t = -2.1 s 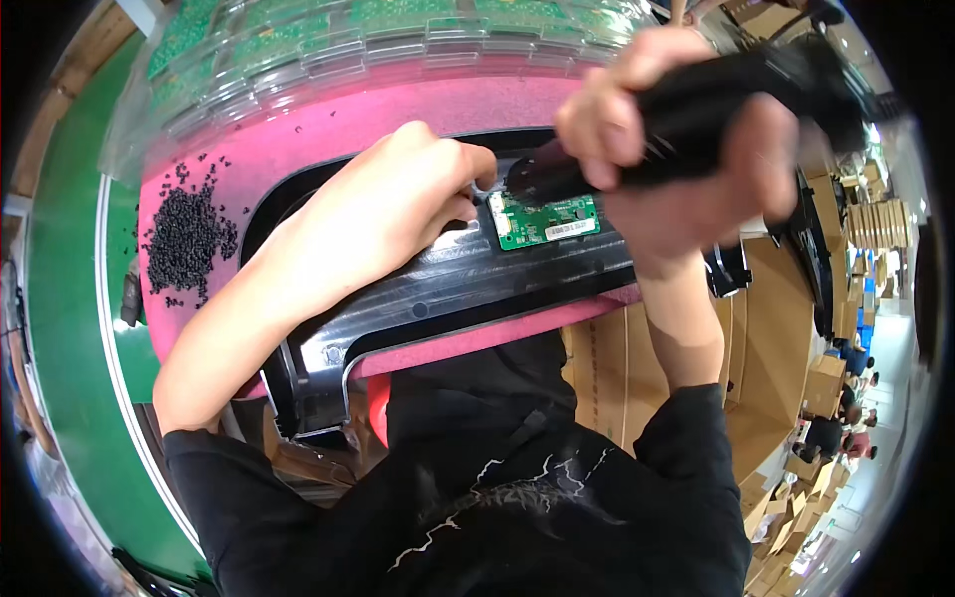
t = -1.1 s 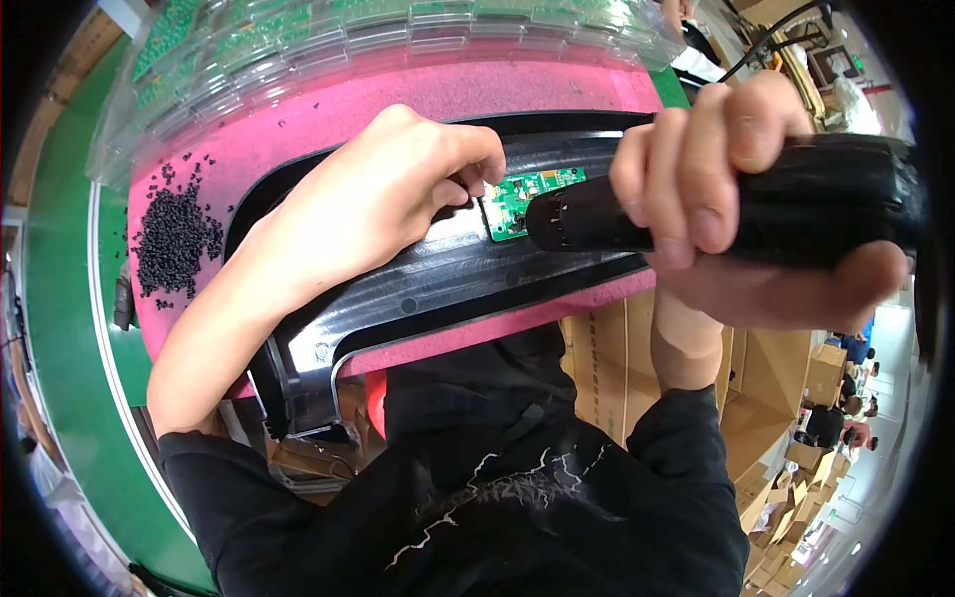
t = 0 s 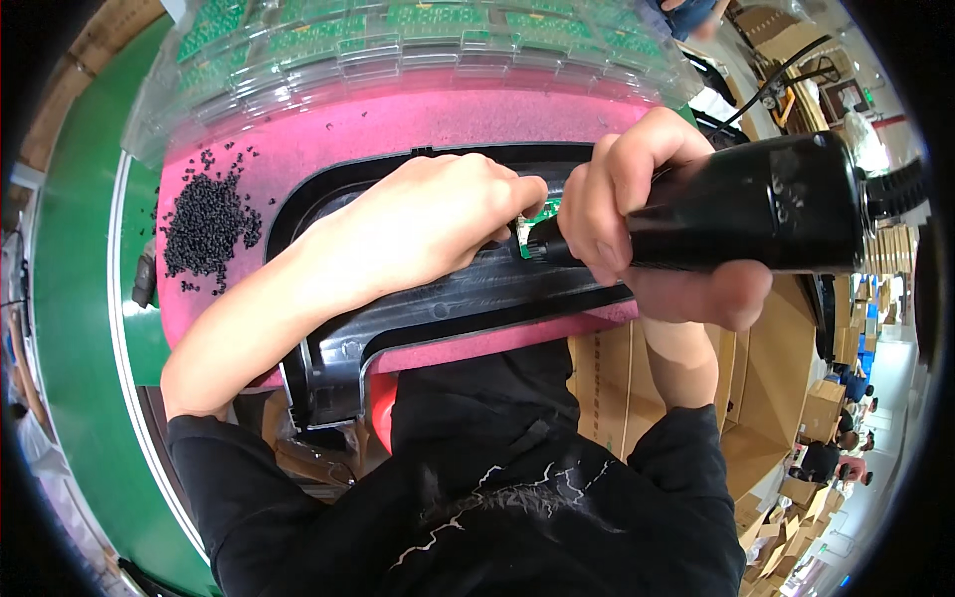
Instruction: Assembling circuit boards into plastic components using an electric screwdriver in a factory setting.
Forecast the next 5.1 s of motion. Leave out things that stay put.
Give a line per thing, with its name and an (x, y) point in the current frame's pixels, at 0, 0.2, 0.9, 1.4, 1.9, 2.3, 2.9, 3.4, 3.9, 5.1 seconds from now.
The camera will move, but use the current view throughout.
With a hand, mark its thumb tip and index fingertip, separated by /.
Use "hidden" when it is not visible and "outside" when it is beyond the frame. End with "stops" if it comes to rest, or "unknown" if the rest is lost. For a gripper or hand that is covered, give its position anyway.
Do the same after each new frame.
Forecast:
black electric screwdriver: (709, 209) (708, 195) (748, 254) (776, 213) (757, 187) (739, 170) (641, 105) stops
black plastic panel: (492, 276) (495, 277) (515, 273) (558, 257) (564, 256) (559, 254) (609, 274) (549, 289) (38, 417) (88, 466)
green circuit board: (540, 224) (541, 228) (563, 230) (586, 224) (588, 225) (586, 223) (647, 265) (559, 264) hidden (89, 479)
black plastic panel: (813, 270) (813, 270) (813, 270) (813, 270) (813, 270) (813, 270) (813, 270) (813, 270) (813, 270) (788, 223)
left hand: (499, 223)/(514, 206) (500, 227)/(515, 209) (535, 247)/(578, 199) (526, 224)/(552, 178) (506, 208)/(525, 175) (500, 201)/(515, 173) (387, 185)/(397, 137) (211, 315)/(202, 294) (112, 481)/(92, 462) (357, 98)/(369, 80)
right hand: (799, 301)/(619, 170) (743, 258)/(614, 165) (889, 368)/(835, 218) (865, 240)/(768, 154) (832, 201)/(738, 153) (811, 162)/(720, 130) (789, 186)/(756, 233) (791, 348)/(756, 373) (757, 255)/(764, 246) (853, 281)/(869, 276)

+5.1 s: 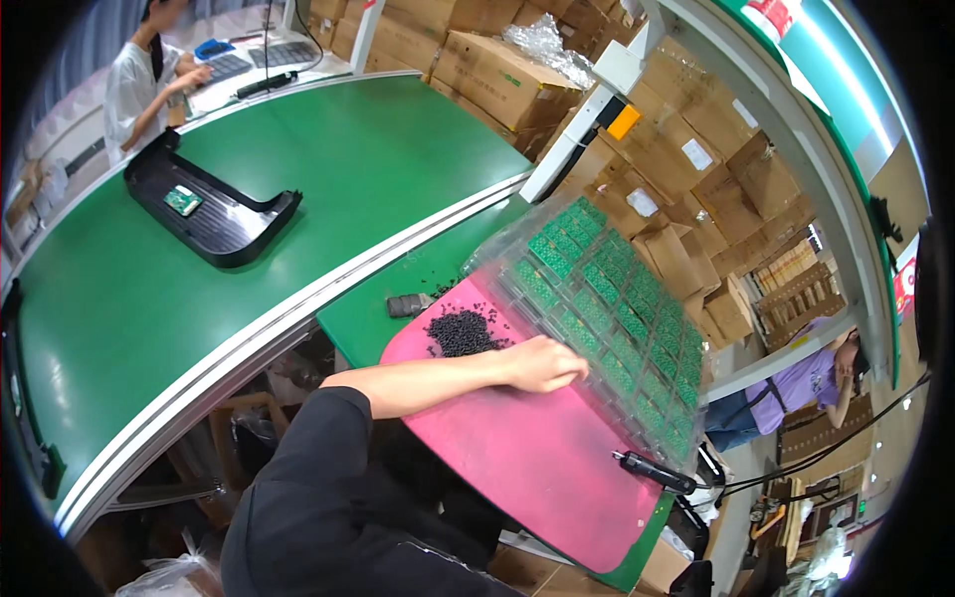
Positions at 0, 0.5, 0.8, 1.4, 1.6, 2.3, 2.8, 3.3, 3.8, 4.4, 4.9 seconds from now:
black electric screwdriver: (657, 473) (657, 473) (657, 473) (657, 473) (657, 473) (657, 473) (657, 473) (657, 473) (657, 473) (646, 468) (667, 427)
black plastic panel: (694, 582) (633, 508) (560, 494) (572, 474) (564, 474) (543, 491) (543, 491) (543, 491) (543, 491) (549, 484) (550, 481)
green circuit board: hidden hidden hidden (539, 240) (538, 241) (630, 449) (581, 478) (570, 475) stops
left hand: (570, 377)/(579, 374) (573, 382)/(581, 373) (539, 413)/(559, 405) (515, 233)/(553, 233) (517, 227)/(556, 226) (621, 477)/(675, 424) (560, 474)/(584, 454) (547, 472)/(566, 449) (542, 471)/(568, 450) (545, 470)/(574, 450) (556, 459)/(577, 446)
right hand: outside (612, 562)/(614, 539) (544, 534)/(538, 516) (538, 485)/(546, 479) (527, 489)/(535, 485) (609, 488)/(636, 463) (585, 507)/(610, 484) (577, 501)/(599, 482) (576, 503)/(600, 481) (675, 479)/(683, 469) (665, 422)/(687, 410)

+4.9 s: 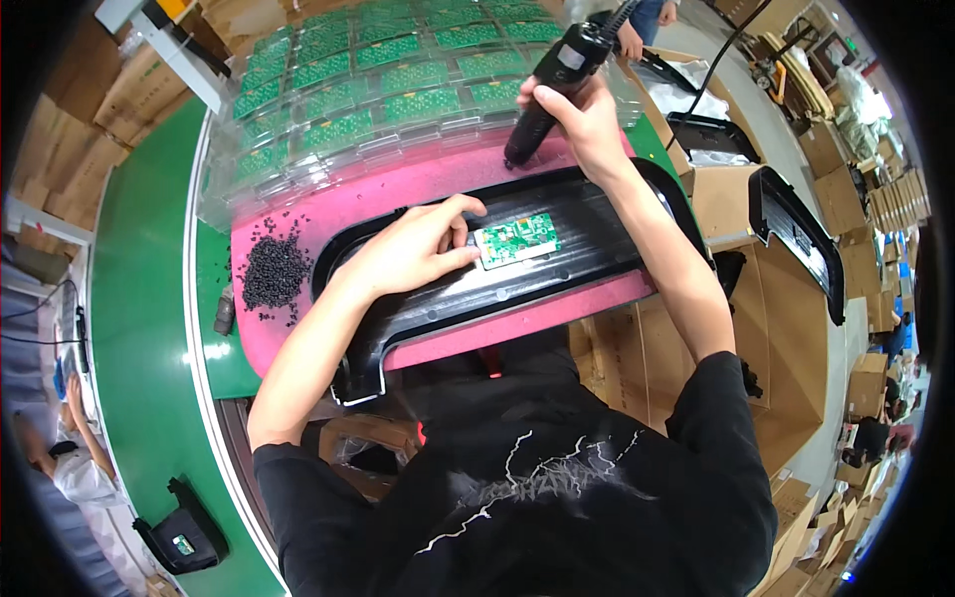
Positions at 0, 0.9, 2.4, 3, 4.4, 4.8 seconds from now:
black electric screwdriver: (557, 87) (610, 165) (647, 148) (617, 143) (592, 170) (576, 152)
left hand: (474, 254)/(481, 216) (475, 227)/(470, 205) (476, 254)/(473, 243) (475, 269)/(466, 259) (471, 234)/(471, 225) (464, 228)/(469, 215)
right hand: (534, 89)/(549, 51) (664, 139)/(590, 122) (634, 130)/(596, 127) (590, 118)/(570, 125) (654, 147)/(553, 140) (566, 137)/(518, 140)

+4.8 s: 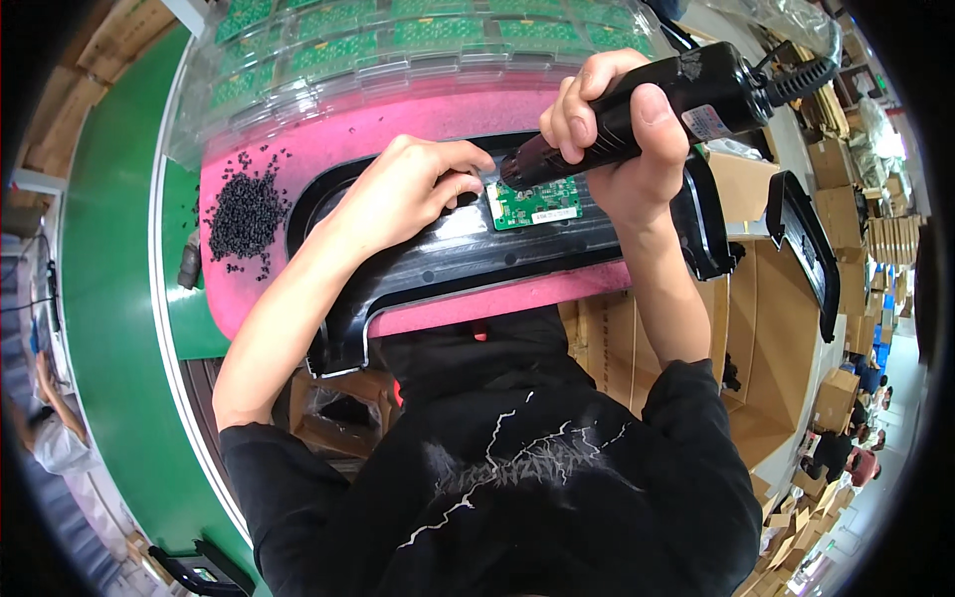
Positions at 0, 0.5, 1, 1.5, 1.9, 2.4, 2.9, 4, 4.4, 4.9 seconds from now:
black electric screwdriver: (639, 115) (656, 140) (631, 113) (582, 84) (662, 131) (670, 148) (608, 109) (664, 161) (645, 171) (590, 158)
green circuit board: (534, 201) (534, 205) (533, 203) (534, 200) (535, 203) (535, 204) (533, 201) (535, 207) (523, 201) (504, 204)
left hand: (479, 179)/(484, 164) (483, 193)/(485, 185) (477, 176)/(484, 160) (477, 186)/(484, 166) (493, 201)/(495, 177) (480, 181)/(480, 170) (472, 181)/(472, 172) (492, 191)/(500, 173) (481, 162)/(483, 153) (492, 186)/(490, 176)
right hand: (655, 97)/(582, 85) (754, 148)/(624, 100) (634, 102)/(569, 93) (523, 94)/(500, 97) (750, 101)/(648, 82) (710, 131)/(615, 106) (589, 84)/(545, 78) (774, 158)/(660, 109) (679, 167)/(586, 142) (538, 199)/(527, 160)

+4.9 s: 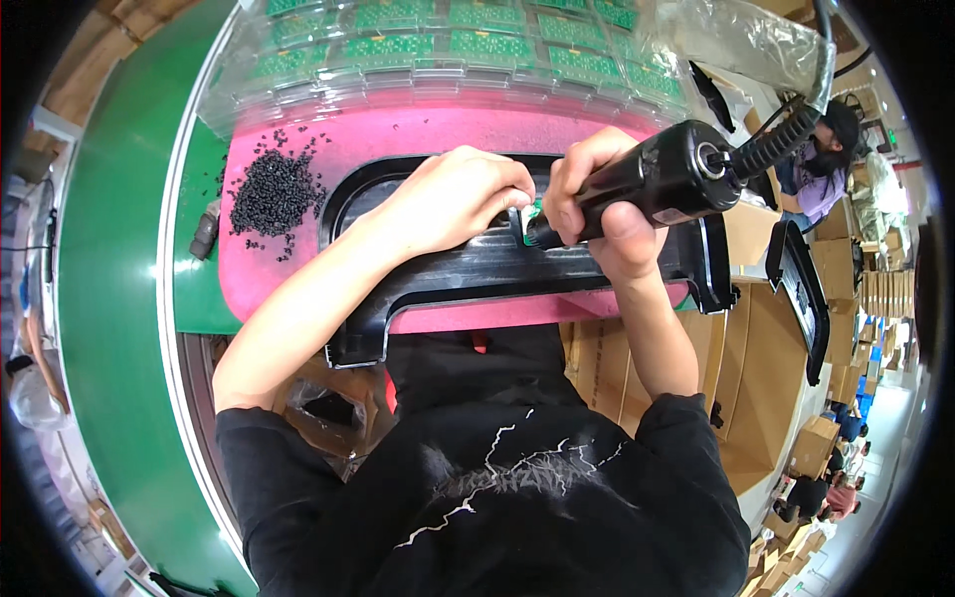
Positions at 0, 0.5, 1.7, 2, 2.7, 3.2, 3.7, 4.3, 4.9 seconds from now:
black electric screwdriver: (634, 187) (704, 217) (708, 184) (718, 204) (716, 199) (694, 185) (674, 161) (617, 121) (617, 121)
black plastic panel: (530, 257) (541, 257) (554, 250) (556, 250) (557, 250) (560, 247) (556, 245) (534, 243) (555, 239)
green circuit board: (536, 219) (551, 227) (570, 221) (572, 222) (573, 222) (575, 219) (576, 230) (572, 229) (568, 226)
left hand: (526, 201)/(524, 191) (533, 232)/(522, 214) (506, 218)/(518, 201) (506, 217)/(519, 202) (502, 209)/(519, 202) (502, 209)/(517, 201) (320, 201)/(302, 235) (357, 322)/(385, 349) (350, 329)/(372, 313)
right hand: (586, 215)/(578, 180) (813, 255)/(718, 176) (729, 170)/(686, 155) (753, 195)/(706, 171) (734, 187)/(690, 165) (699, 192)/(664, 167) (716, 125)/(700, 130) unknown

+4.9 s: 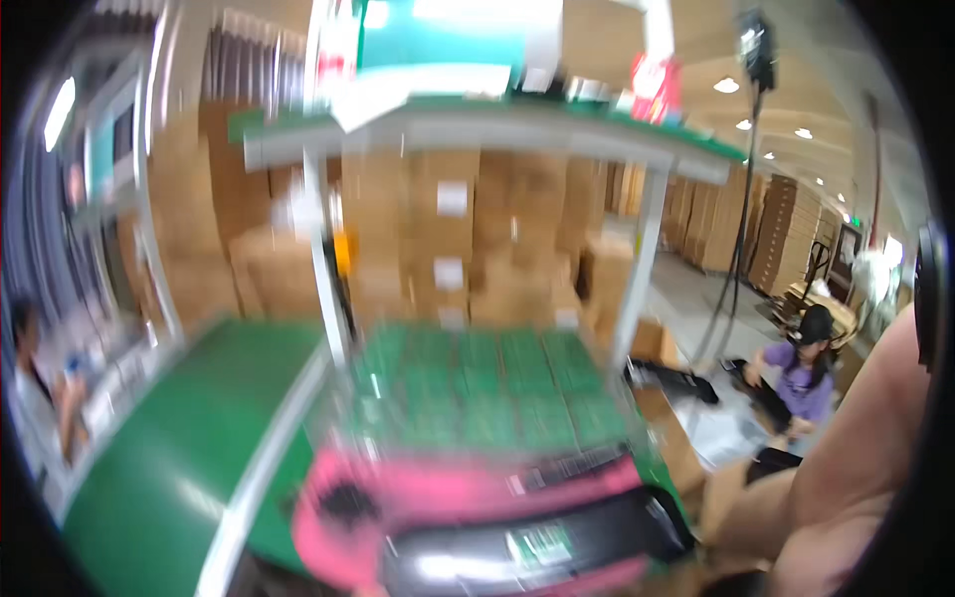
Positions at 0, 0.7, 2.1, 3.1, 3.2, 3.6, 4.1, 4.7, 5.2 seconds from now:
black plastic panel: (530, 552) (421, 547) (165, 537) stops
green circuit board: (539, 543) (437, 532) (151, 533) stops
black plastic panel: hidden hidden (796, 467) (797, 473) (800, 474) (811, 452) (635, 497) (523, 551) (513, 547)
left hand: outside outside (431, 492)/(439, 486) (478, 512)/(481, 510) (479, 513)/(480, 510) (479, 512)/(480, 508) (461, 495)/(465, 494) (448, 511)/(449, 500) (442, 510)/(436, 497)
right hand: (805, 553)/(833, 492) (194, 445)/(173, 305) (798, 485)/(805, 460) (792, 506)/(799, 480) (792, 503)/(797, 480) (816, 458)/(816, 440) (640, 549)/(613, 523) (533, 409)/(527, 382) (535, 385)/(510, 362)

